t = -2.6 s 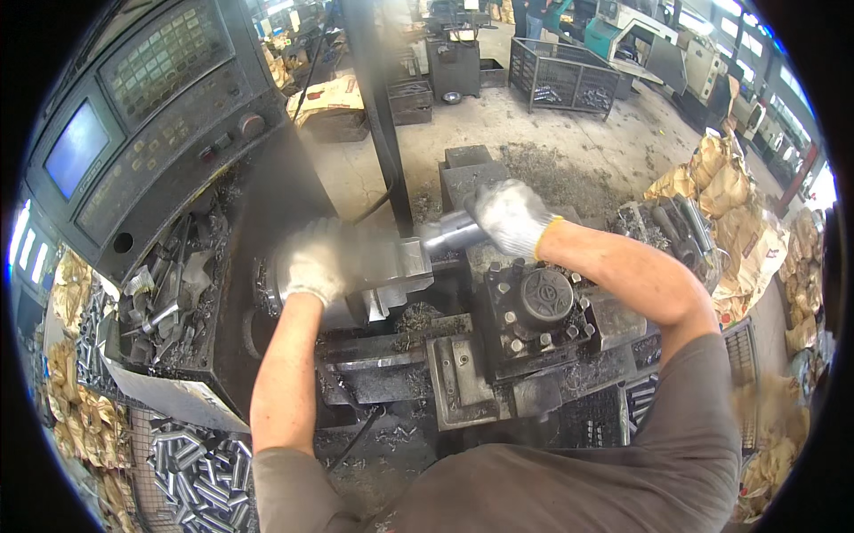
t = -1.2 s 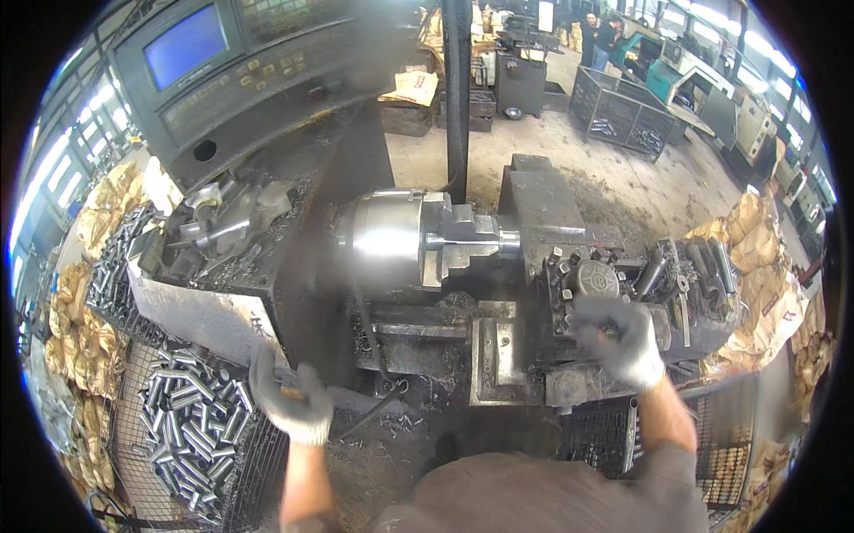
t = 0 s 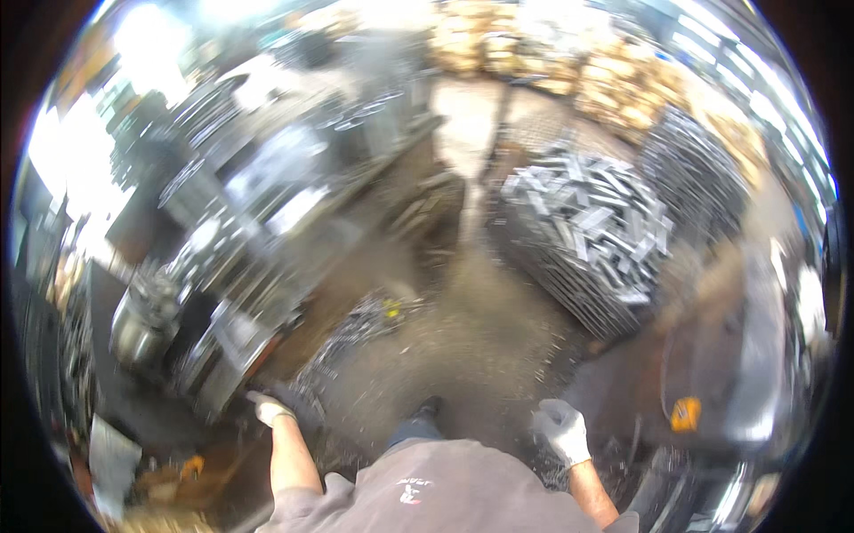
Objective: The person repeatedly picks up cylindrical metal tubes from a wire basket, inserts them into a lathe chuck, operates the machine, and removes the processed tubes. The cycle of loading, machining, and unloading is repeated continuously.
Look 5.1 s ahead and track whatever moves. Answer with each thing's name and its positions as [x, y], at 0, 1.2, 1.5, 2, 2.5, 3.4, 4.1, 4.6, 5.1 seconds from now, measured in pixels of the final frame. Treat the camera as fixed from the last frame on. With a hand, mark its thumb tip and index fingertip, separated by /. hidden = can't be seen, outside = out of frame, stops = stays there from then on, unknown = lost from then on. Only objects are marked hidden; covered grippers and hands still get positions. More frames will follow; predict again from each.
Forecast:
steel tube: hidden hidden hidden [515, 194] [398, 377] [185, 351] [195, 316] stops
steel tube: hidden hidden hidden hidden [526, 197] [261, 293] [235, 280] stops
left hand: [259, 396]/[272, 399] [442, 296]/[445, 299] [501, 247]/[497, 253] [515, 194]/[513, 202] [410, 383]/[396, 400] [206, 344]/[190, 342] [163, 333]/[127, 319] [149, 330]/[126, 307] [143, 320]/[119, 297]
right hand: [538, 417]/[544, 406] [545, 234]/[551, 231] [534, 220]/[543, 220] [524, 216]/[525, 223] [530, 210]/[526, 216] [268, 319]/[257, 299] [196, 272]/[203, 262] [162, 262]/[163, 263] [155, 247]/[155, 241]

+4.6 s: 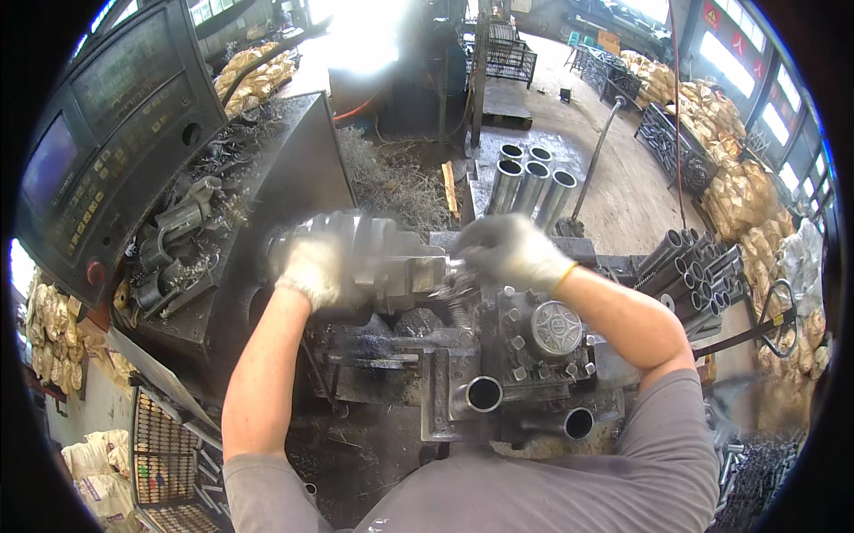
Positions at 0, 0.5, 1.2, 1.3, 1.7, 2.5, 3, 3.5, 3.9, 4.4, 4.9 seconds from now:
steel tube: [560, 424] [560, 424] [560, 424] [560, 424] [560, 424] [560, 424] [401, 470] [385, 443] [422, 343] [456, 269] [450, 261]
steel tube: [451, 273] [451, 273] [479, 261] [495, 246] [446, 451] [587, 444] [555, 428] stops
metal half sleeve: hidden hidden [463, 261] [478, 241] [425, 414] [450, 424] [450, 424] [411, 418] [374, 320] hidden hidden
metal half sleeve: hidden hidden hidden hidden [412, 421] [486, 433] [376, 470] [371, 439] [371, 350] hidden hidden
left hand: [363, 288]/[351, 223] [365, 269]/[352, 206] [355, 268]/[340, 222] [359, 268]/[343, 222] [445, 432]/[449, 405] [512, 443]/[493, 409] [357, 438]/[378, 425] [344, 411]/[382, 401] [339, 401]/[338, 360] [295, 446]/[301, 441] [247, 436]/[260, 447]
right hand: [473, 261]/[466, 252] [463, 210]/[463, 195] [516, 272]/[514, 249] [542, 260]/[541, 235] [450, 470]/[448, 444] [566, 458]/[568, 414] [512, 457]/[516, 438] [414, 449]/[426, 423] [456, 372]/[427, 291] [480, 290]/[464, 263] [456, 287]/[456, 255]

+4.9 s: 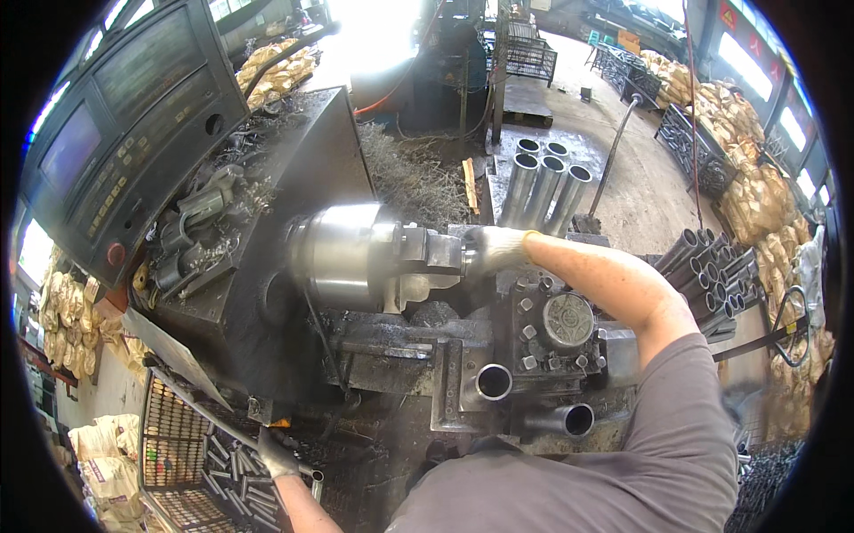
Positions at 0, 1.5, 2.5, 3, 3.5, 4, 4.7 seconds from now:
steel tube: [464, 253] [461, 305] hidden hidden hidden hidden hidden
steel tube: [560, 421] [488, 465] hidden hidden hidden hidden hidden
left hand: [258, 422]/[270, 432] outside outside outside unknown
right hand: [469, 279]/[471, 248] [478, 466]/[484, 454] unknown

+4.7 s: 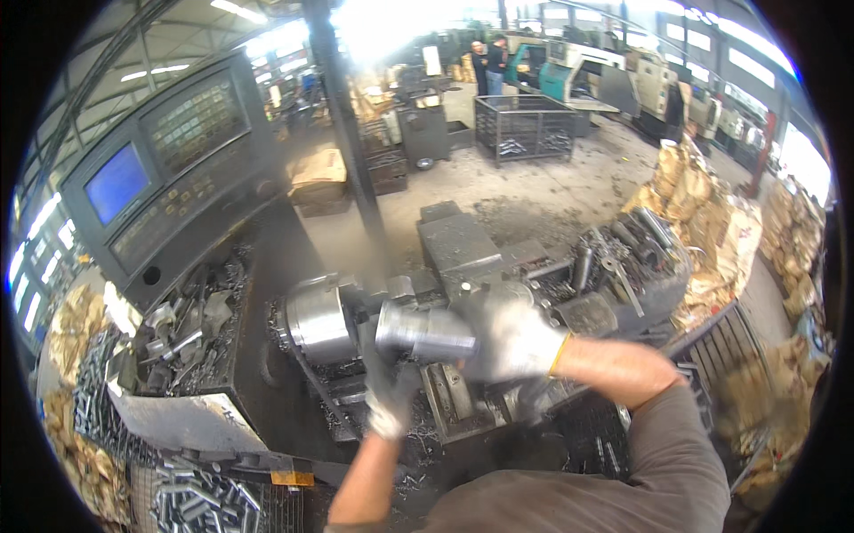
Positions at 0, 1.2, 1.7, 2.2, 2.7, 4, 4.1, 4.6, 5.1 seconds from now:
steel tube: [531, 397] [478, 440] [407, 404] [447, 278] [428, 298] [421, 294] [421, 294] hidden hidden
metal half sleeve: [407, 326] [446, 385] [425, 383] [437, 283] hidden hidden hidden hidden hidden
metal half sleeve: [403, 349] [450, 451] [393, 406] [440, 292] hidden hidden hidden hidden hidden
left hand: [415, 359]/[373, 326] [426, 419]/[453, 422] [361, 385]/[390, 368] [366, 440]/[369, 430] [285, 500]/[299, 497] [312, 266]/[283, 242] [375, 367]/[361, 356] unknown
right hand: [466, 364]/[465, 310] [487, 435]/[473, 405] [427, 404]/[439, 384] [473, 271]/[463, 257] [446, 315]/[443, 294] [516, 426]/[509, 421] [495, 441]/[488, 438] outside outside

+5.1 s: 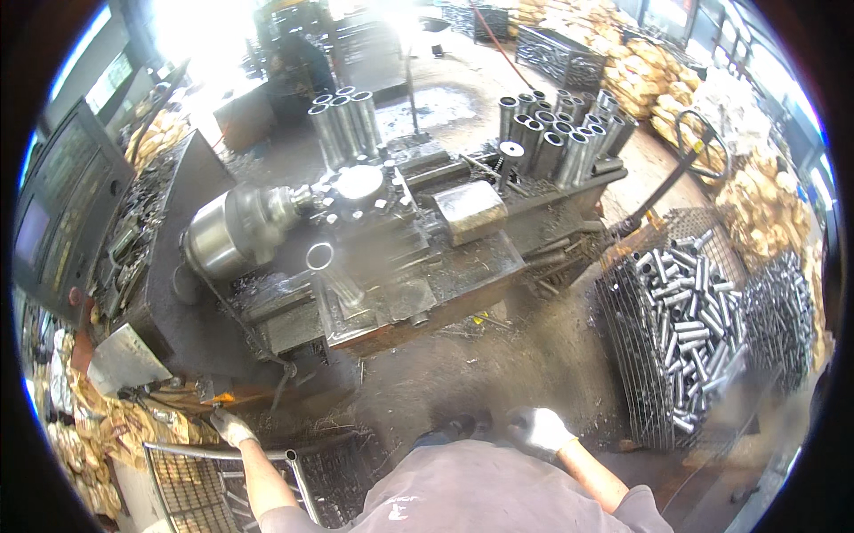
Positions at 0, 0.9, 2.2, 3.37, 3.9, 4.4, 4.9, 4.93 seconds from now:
steel tube: [334, 274] [334, 274] [334, 274] [334, 274] [334, 274] [335, 272] [273, 325] [275, 328]
steel tube: [296, 199] [296, 199] [296, 199] [325, 141] [326, 326] [403, 273] stops
metal half sleeve: hidden hidden hidden [323, 153] [336, 326] [352, 322] [339, 321] [337, 319]
metal half sleeve: hidden hidden hidden [330, 167] [336, 342] [305, 340] [273, 336] [274, 339]
left hand: [214, 406]/[217, 408] [335, 394]/[341, 393] [303, 389]/[306, 388] [292, 357]/[293, 349] [328, 319]/[331, 317] [350, 297]/[319, 270] [239, 315]/[274, 298] [240, 319]/[275, 303]
right hand: [510, 429]/[510, 415] [344, 217]/[338, 204] [319, 216]/[321, 201] [367, 155]/[359, 138] [370, 366]/[383, 353] [411, 314]/[414, 292] [361, 338]/[362, 329] [359, 336]/[361, 329]

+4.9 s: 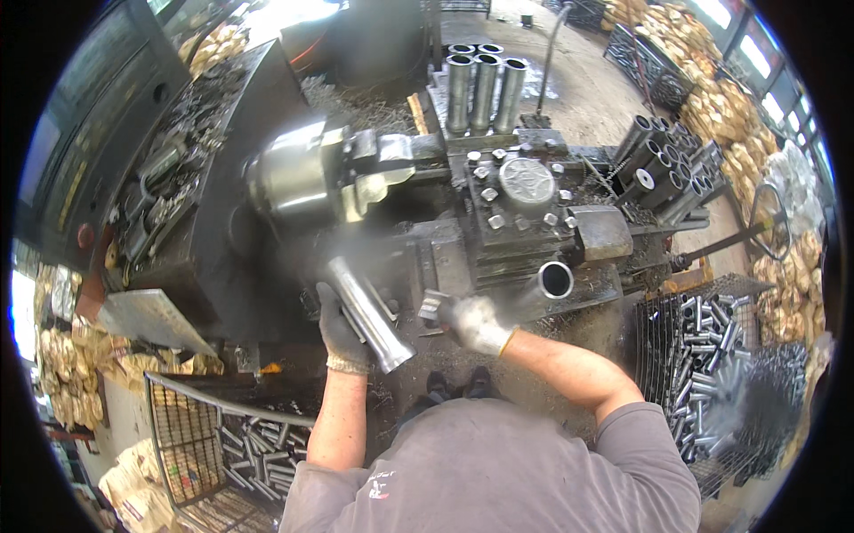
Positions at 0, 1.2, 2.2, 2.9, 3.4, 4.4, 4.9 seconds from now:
steel tube: [368, 313] [425, 162] [414, 156] [414, 156] [414, 156] hidden hidden
steel tube: [543, 286] [543, 286] [543, 286] [543, 286] [499, 315] outside outside
left hand: [315, 288]/[364, 276] [304, 367]/[308, 362] [199, 353]/[176, 351] [340, 354]/[332, 340] [421, 480]/[417, 478] outside/[636, 531] [624, 532]/[623, 530]
right hand: [446, 324]/[448, 317] [446, 186]/[439, 167] [552, 154]/[547, 131] [595, 315]/[597, 293] [489, 333]/[495, 322] outside outside

